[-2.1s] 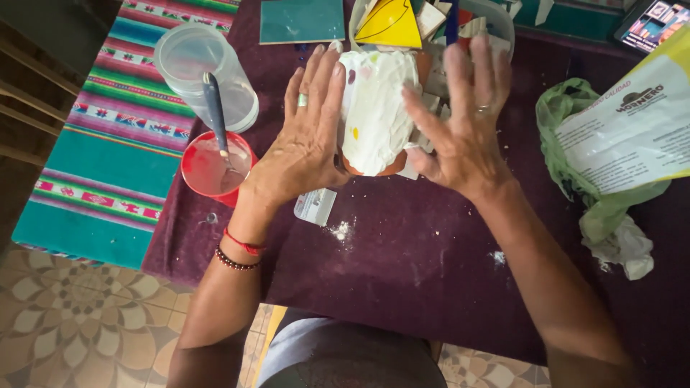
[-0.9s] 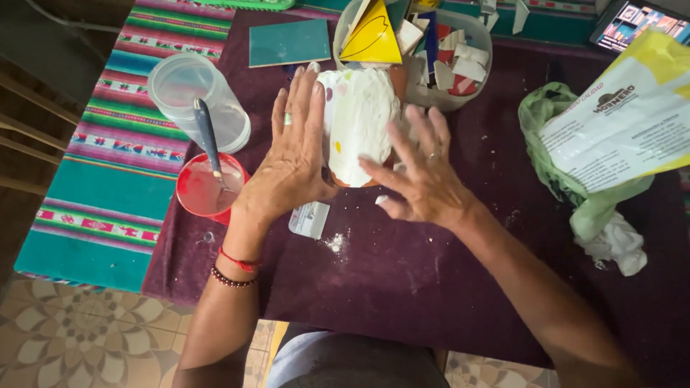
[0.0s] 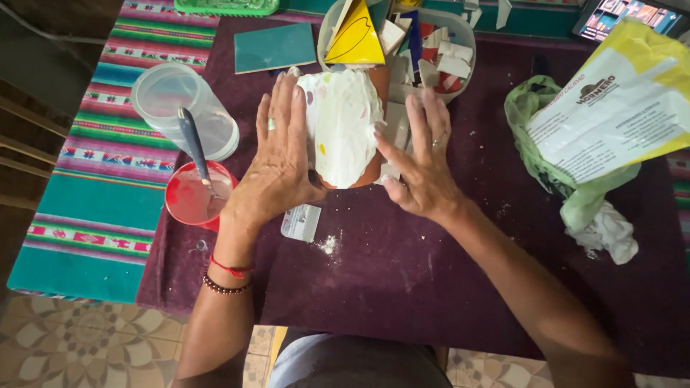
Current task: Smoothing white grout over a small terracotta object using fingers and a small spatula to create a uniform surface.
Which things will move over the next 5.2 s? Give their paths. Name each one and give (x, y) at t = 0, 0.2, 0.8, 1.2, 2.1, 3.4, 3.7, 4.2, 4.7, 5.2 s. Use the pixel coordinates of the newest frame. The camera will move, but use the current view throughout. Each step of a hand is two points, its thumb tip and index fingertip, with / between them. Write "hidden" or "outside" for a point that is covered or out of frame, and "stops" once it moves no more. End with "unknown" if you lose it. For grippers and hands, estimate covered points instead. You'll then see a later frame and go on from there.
left hand: (336, 185)/(302, 93) (335, 187)/(301, 94) (335, 186)/(300, 94) (338, 184)/(302, 95) (363, 192)/(288, 96) (363, 194)/(289, 93) (367, 186)/(293, 100) (352, 187)/(290, 90) (365, 189)/(292, 92) (358, 183)/(292, 93)
right hand: (386, 182)/(375, 133) (380, 202)/(364, 152) (366, 210)/(366, 153) (353, 199)/(329, 136) (358, 175)/(349, 121) (343, 173)/(328, 125) (375, 166)/(367, 115) (339, 193)/(329, 154) (344, 204)/(335, 166) (380, 234)/(351, 197)

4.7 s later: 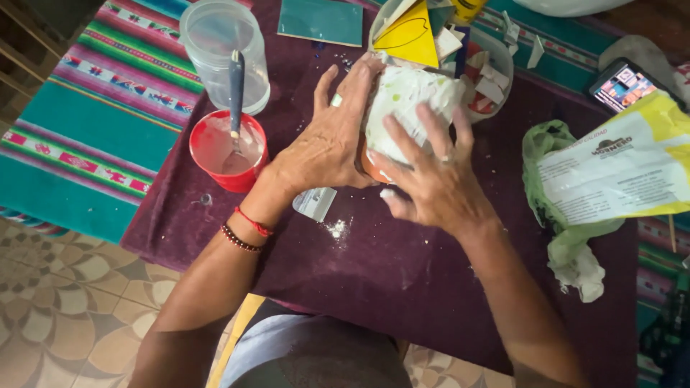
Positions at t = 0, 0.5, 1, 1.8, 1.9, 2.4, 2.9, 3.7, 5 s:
left hand: (396, 183)/(365, 68) (388, 176)/(367, 70) (382, 181)/(364, 65) (379, 176)/(365, 70) (380, 179)/(364, 67) (371, 181)/(364, 63) (370, 177)/(360, 66) (368, 180)/(359, 64) (369, 174)/(363, 69)
right hand: (382, 193)/(375, 153) (405, 230)/(387, 187) (400, 216)/(385, 169) (423, 168)/(393, 110) (425, 159)/(403, 97) (419, 205)/(402, 146) (415, 181)/(389, 133) (433, 145)/(408, 86) (404, 201)/(377, 150)

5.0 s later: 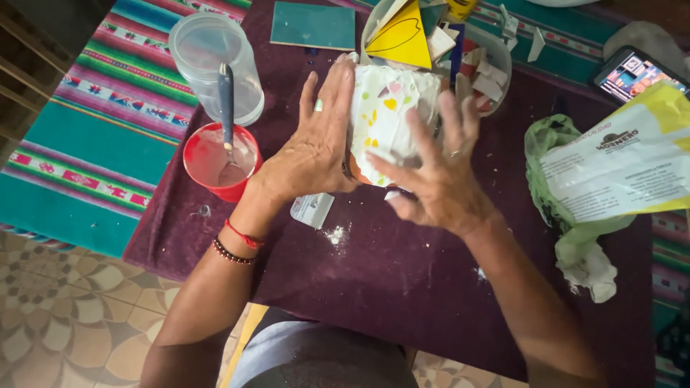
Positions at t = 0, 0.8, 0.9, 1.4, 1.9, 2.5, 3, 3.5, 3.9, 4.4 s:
left hand: (364, 179)/(348, 75) (363, 178)/(349, 73) (365, 182)/(348, 72) (369, 182)/(350, 72) (384, 183)/(359, 62) (374, 175)/(378, 67) (394, 189)/(369, 47) (389, 189)/(379, 94) (392, 188)/(384, 118) (258, 201)/(237, 164)
right hand: (395, 206)/(368, 155) (381, 179)/(361, 139) (382, 183)/(361, 140) (389, 184)/(365, 144) (387, 174)/(371, 136) (399, 177)/(385, 132) (415, 159)/(399, 123) (411, 162)/(399, 117) (409, 166)/(399, 116) (307, 189)/(261, 156)

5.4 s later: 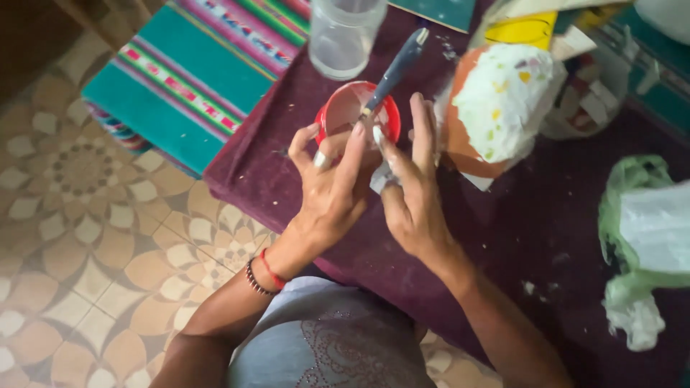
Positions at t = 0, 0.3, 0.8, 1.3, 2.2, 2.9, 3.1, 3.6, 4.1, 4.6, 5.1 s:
red plastic cup: (357, 121) (445, 175) (474, 200) (475, 199) (475, 198) (476, 201) (478, 200) (474, 199) (474, 199) (468, 200) (468, 200)
blue-handled spatula: (392, 75) (488, 134) (520, 175) (519, 175) (524, 172) (527, 173) (529, 172) (523, 171) stops
left hand: (366, 162)/(359, 127) (432, 209)/(433, 183) (473, 235)/(474, 196) (474, 231)/(476, 190) (448, 230)/(462, 188) (441, 221)/(457, 171) (442, 217)/(450, 168) (455, 220)/(445, 166) (454, 219)/(447, 164) (399, 202)/(412, 134) (388, 205)/(423, 137)
right hand: (396, 178)/(374, 135) (472, 244)/(458, 186) (477, 262)/(480, 214) (505, 268)/(484, 225) (490, 223)/(484, 197) (494, 255)/(506, 199) (492, 248)/(493, 196) (471, 255)/(490, 209) (499, 273)/(484, 235) (481, 228)/(499, 201) (465, 222)/(479, 193)

